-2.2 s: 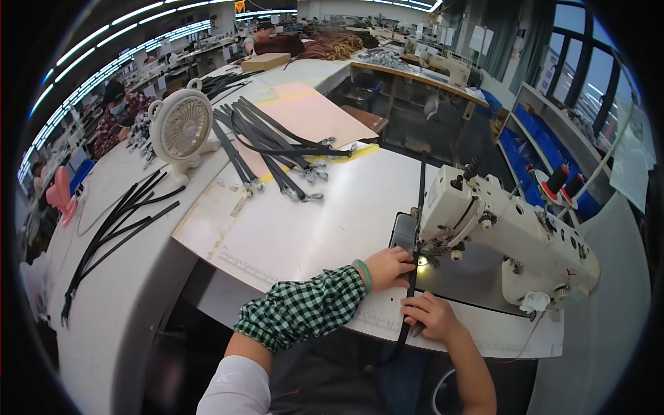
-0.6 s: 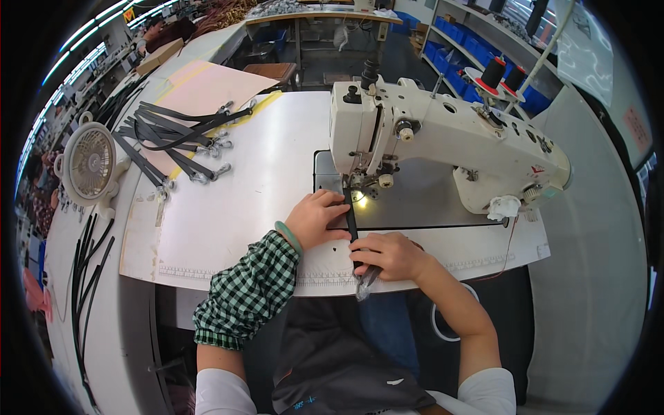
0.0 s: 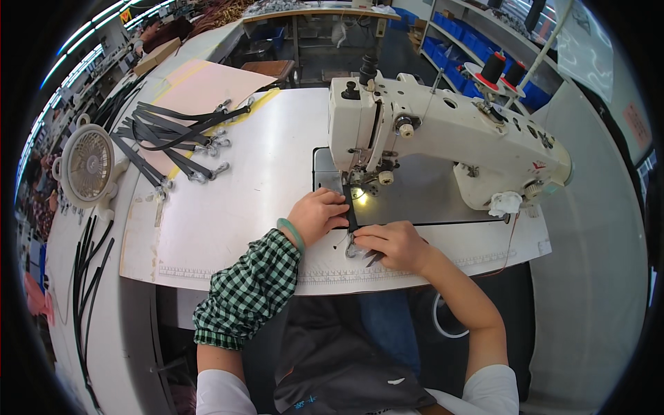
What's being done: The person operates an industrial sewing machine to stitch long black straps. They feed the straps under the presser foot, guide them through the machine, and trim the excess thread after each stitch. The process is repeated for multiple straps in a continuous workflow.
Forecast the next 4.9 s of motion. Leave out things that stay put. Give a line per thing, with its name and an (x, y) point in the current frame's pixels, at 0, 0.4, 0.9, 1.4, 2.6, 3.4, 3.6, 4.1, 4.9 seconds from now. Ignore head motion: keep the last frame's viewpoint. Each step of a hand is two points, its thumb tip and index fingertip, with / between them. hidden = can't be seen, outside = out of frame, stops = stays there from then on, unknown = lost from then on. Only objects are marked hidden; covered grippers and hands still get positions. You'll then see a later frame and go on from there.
black strap with metal clasps: (350, 211) (348, 201) (346, 190) stops
small metal thread snips: (375, 258) (373, 234) hidden hidden hidden hidden hidden hidden hidden
left hand: (344, 224)/(346, 206) (335, 209)/(346, 200) (347, 209)/(348, 197) (346, 207)/(348, 198) (336, 203)/(342, 194) (345, 202)/(347, 193) (346, 202)/(348, 194) (341, 200)/(346, 193) (341, 200)/(346, 190)
right hand: (375, 248)/(364, 244) (375, 228)/(362, 222) (521, 182)/(519, 171) (570, 178)/(564, 177) (567, 160)/(561, 167) (574, 171)/(568, 174) (578, 175)/(574, 177) (573, 174)/(566, 175) (574, 181)/(568, 180)

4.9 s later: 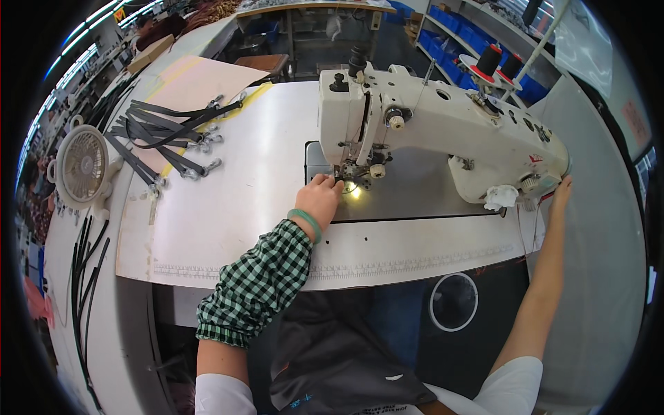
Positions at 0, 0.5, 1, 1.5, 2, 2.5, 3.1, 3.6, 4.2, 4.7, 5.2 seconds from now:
black strap with metal clasps: (338, 179) (340, 179) (338, 178) (334, 177) (314, 128) (304, 111) stops
black strap with metal clasps: (170, 155) (170, 155) (170, 155) (170, 155) (170, 155) (170, 155) (197, 219) (323, 284) (327, 267) (335, 254) (328, 250)
left hand: (334, 193)/(340, 184) (336, 195)/(339, 189) (335, 194)/(339, 185) (332, 195)/(336, 186) (310, 178)/(313, 171) (295, 166)/(299, 146) (328, 265)/(333, 259) (267, 187)/(281, 168) (303, 231)/(306, 197) (323, 211)/(333, 192) (321, 206)/(334, 189)
right hand: (568, 174)/(563, 173) (564, 178)/(558, 177) (563, 175)/(558, 176) (564, 173)/(558, 173) (567, 154)/(565, 157) (565, 176)/(559, 174) (397, 247)/(368, 250) (336, 327)/(334, 331) (336, 299)/(312, 311) (423, 251)/(416, 253) (568, 166)/(567, 166)

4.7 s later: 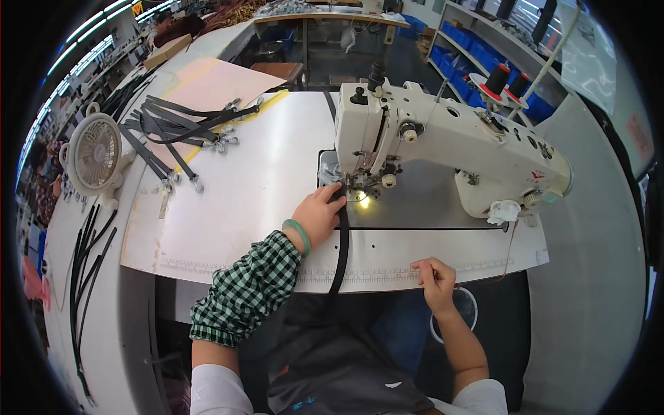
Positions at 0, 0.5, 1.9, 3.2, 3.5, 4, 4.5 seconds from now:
right hand: (427, 261)/(419, 263) (572, 183)/(570, 183) (570, 182)/(564, 185) (570, 165)/(571, 169) (561, 196)/(557, 194) (570, 161)/(572, 160) (571, 164)/(568, 172)

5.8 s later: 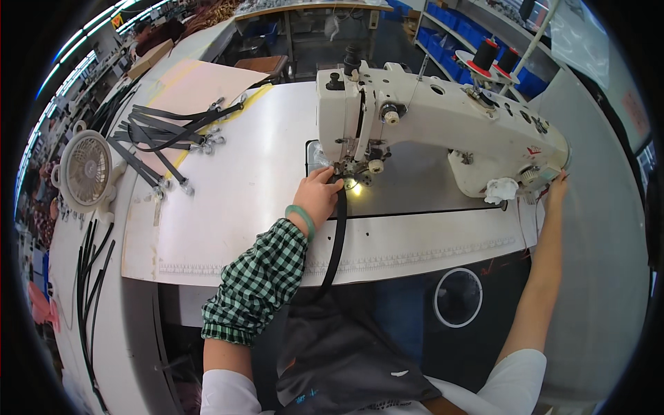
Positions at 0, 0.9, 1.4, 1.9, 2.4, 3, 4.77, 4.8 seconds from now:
black strap with metal clasps: hidden hidden (330, 86) (298, 104) (303, 145) (305, 144) hidden hidden
black strap with metal clasps: (336, 254) (351, 257) (346, 229) (346, 234) (346, 234) (350, 249) (354, 259) (354, 259)
small metal thread snips: hidden (367, 262) (377, 253) (390, 230) (332, 175) (364, 252) (358, 255) (358, 255)
left hand: (331, 194)/(342, 183) (327, 207)/(339, 195) (324, 136)/(313, 123) (308, 128)/(300, 114) (306, 200)/(304, 177) (309, 204)/(307, 181) (334, 203)/(337, 193) (334, 203)/(336, 192)
right hand: (563, 169)/(555, 171) (351, 258)/(348, 247) (359, 253)/(349, 234) (371, 227)/(370, 219) (337, 188)/(342, 177) (353, 246)/(345, 236) (347, 250)/(345, 242) (347, 250)/(346, 242)

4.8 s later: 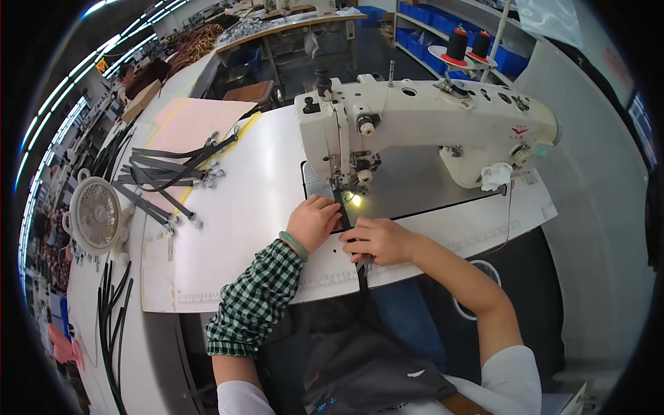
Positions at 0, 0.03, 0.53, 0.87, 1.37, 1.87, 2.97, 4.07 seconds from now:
black strap with metal clasps: (360, 268) (360, 267) (360, 268) (360, 269) (359, 269) (348, 236) (341, 217) (333, 194)
small metal thread snips: (366, 264) (366, 263) (366, 266) (367, 265) (367, 264) (368, 263) (369, 264) (404, 249)
left hand: (337, 217)/(338, 207) (337, 217)/(338, 206) (340, 231)/(339, 205) (340, 230)/(340, 205) (341, 230)/(341, 204) (341, 229)/(342, 203) (342, 230)/(342, 203) (334, 207)/(337, 203)
right hand: (355, 259)/(352, 252) (355, 260)/(352, 252) (355, 262)/(356, 253) (355, 263)/(355, 253) (355, 261)/(358, 252) (356, 259)/(357, 251) (359, 258)/(357, 251) (393, 240)/(390, 232)

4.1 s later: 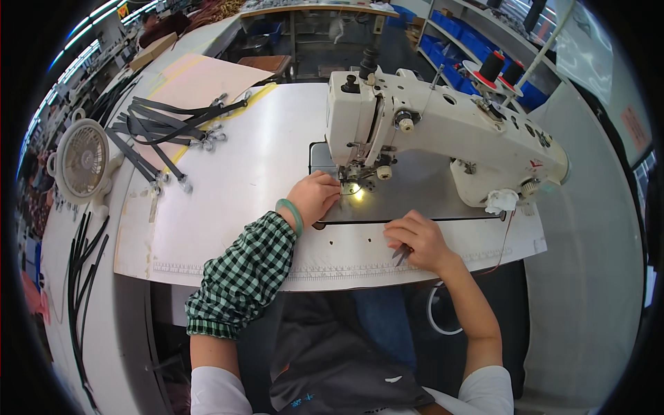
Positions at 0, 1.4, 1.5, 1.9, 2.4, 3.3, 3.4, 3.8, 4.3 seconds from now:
black strap with metal clasps: (341, 184) (286, 127) (288, 126) (291, 123) (290, 123) (283, 125) (291, 123) (295, 131) (290, 146)
left hand: (336, 196)/(340, 193) (330, 186)/(327, 182) (332, 186)/(329, 181) (333, 185)/(331, 181) (333, 183)/(332, 179) (333, 180)/(332, 177) (334, 180)/(333, 177) (335, 193)/(327, 184) (347, 213)/(344, 210)
right hand: (391, 243)/(391, 235) (564, 174)/(560, 179) (565, 175)/(560, 177) (564, 180)/(558, 177) (565, 180)/(559, 180) (568, 168)/(562, 172) (569, 172)/(563, 176) (563, 184)/(554, 179) (567, 190)/(562, 186)

